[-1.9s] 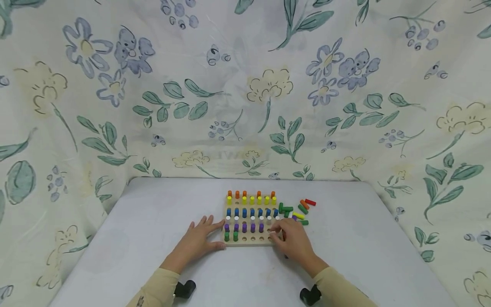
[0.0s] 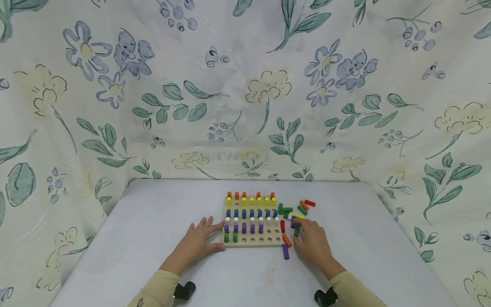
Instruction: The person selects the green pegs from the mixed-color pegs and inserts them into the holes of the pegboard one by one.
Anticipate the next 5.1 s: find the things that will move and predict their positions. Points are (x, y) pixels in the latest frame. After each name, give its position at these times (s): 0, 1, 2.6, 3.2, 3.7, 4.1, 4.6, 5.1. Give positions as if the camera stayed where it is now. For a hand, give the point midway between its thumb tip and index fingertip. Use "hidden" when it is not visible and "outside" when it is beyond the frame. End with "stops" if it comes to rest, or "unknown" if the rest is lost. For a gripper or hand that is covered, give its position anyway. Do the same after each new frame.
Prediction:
green wooden peg: (297, 230) (296, 232) (296, 231) (295, 231) (295, 230) (292, 230) (287, 229) (281, 230)
right hand: (280, 227) (281, 230) (281, 227) (280, 231) (279, 230) (276, 229) (271, 228) (265, 230)

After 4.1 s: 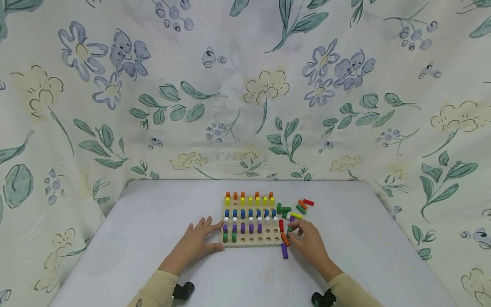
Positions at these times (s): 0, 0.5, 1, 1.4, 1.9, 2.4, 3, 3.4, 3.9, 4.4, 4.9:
green wooden peg: (291, 229) (285, 229) (279, 230) (274, 231) (268, 233) (265, 233) (260, 233) (256, 234) (252, 234) (248, 233) (245, 234)
right hand: (275, 229) (270, 228) (264, 229) (260, 231) (254, 233) (251, 232) (246, 233) (242, 233) (238, 233) (234, 233) (231, 232)

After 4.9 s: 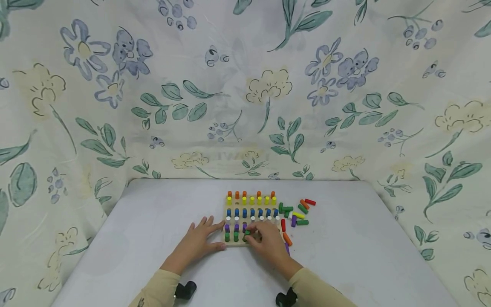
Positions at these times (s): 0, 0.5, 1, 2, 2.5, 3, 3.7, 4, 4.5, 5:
right hand: (233, 232) (231, 233) (232, 233) (244, 231) (249, 230) (253, 230) (261, 229) (264, 228) (270, 228) (275, 226)

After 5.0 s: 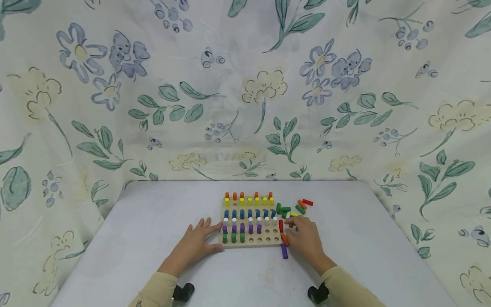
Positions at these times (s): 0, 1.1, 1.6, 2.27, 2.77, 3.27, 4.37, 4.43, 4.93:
right hand: (272, 226) (283, 222) stops

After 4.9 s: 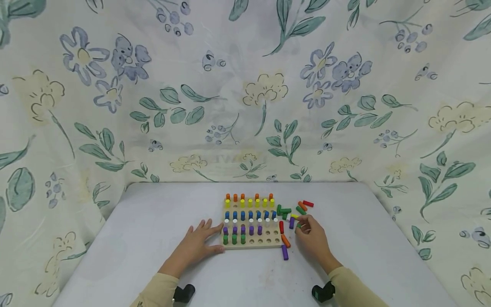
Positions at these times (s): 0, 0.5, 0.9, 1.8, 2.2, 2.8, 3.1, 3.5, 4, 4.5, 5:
green wooden peg: (298, 227) (298, 227) (298, 227) (293, 227) (290, 228) (284, 230) (280, 232) (275, 232) (268, 233) (262, 235) (256, 236)
right hand: (283, 223) (284, 225) (284, 226) (277, 226) (274, 227) (269, 229) (267, 231) (261, 231) (253, 232) (247, 234) (241, 235)

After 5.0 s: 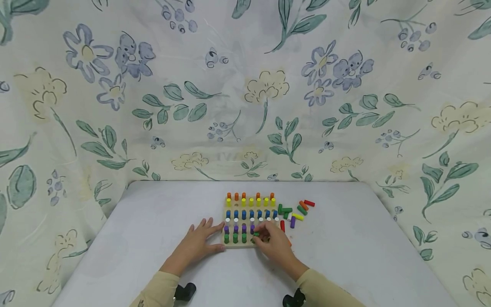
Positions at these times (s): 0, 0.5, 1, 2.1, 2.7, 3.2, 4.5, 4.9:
right hand: (242, 233) (240, 235) (240, 236) (253, 234) (258, 233) (263, 229) (273, 218) (274, 216)

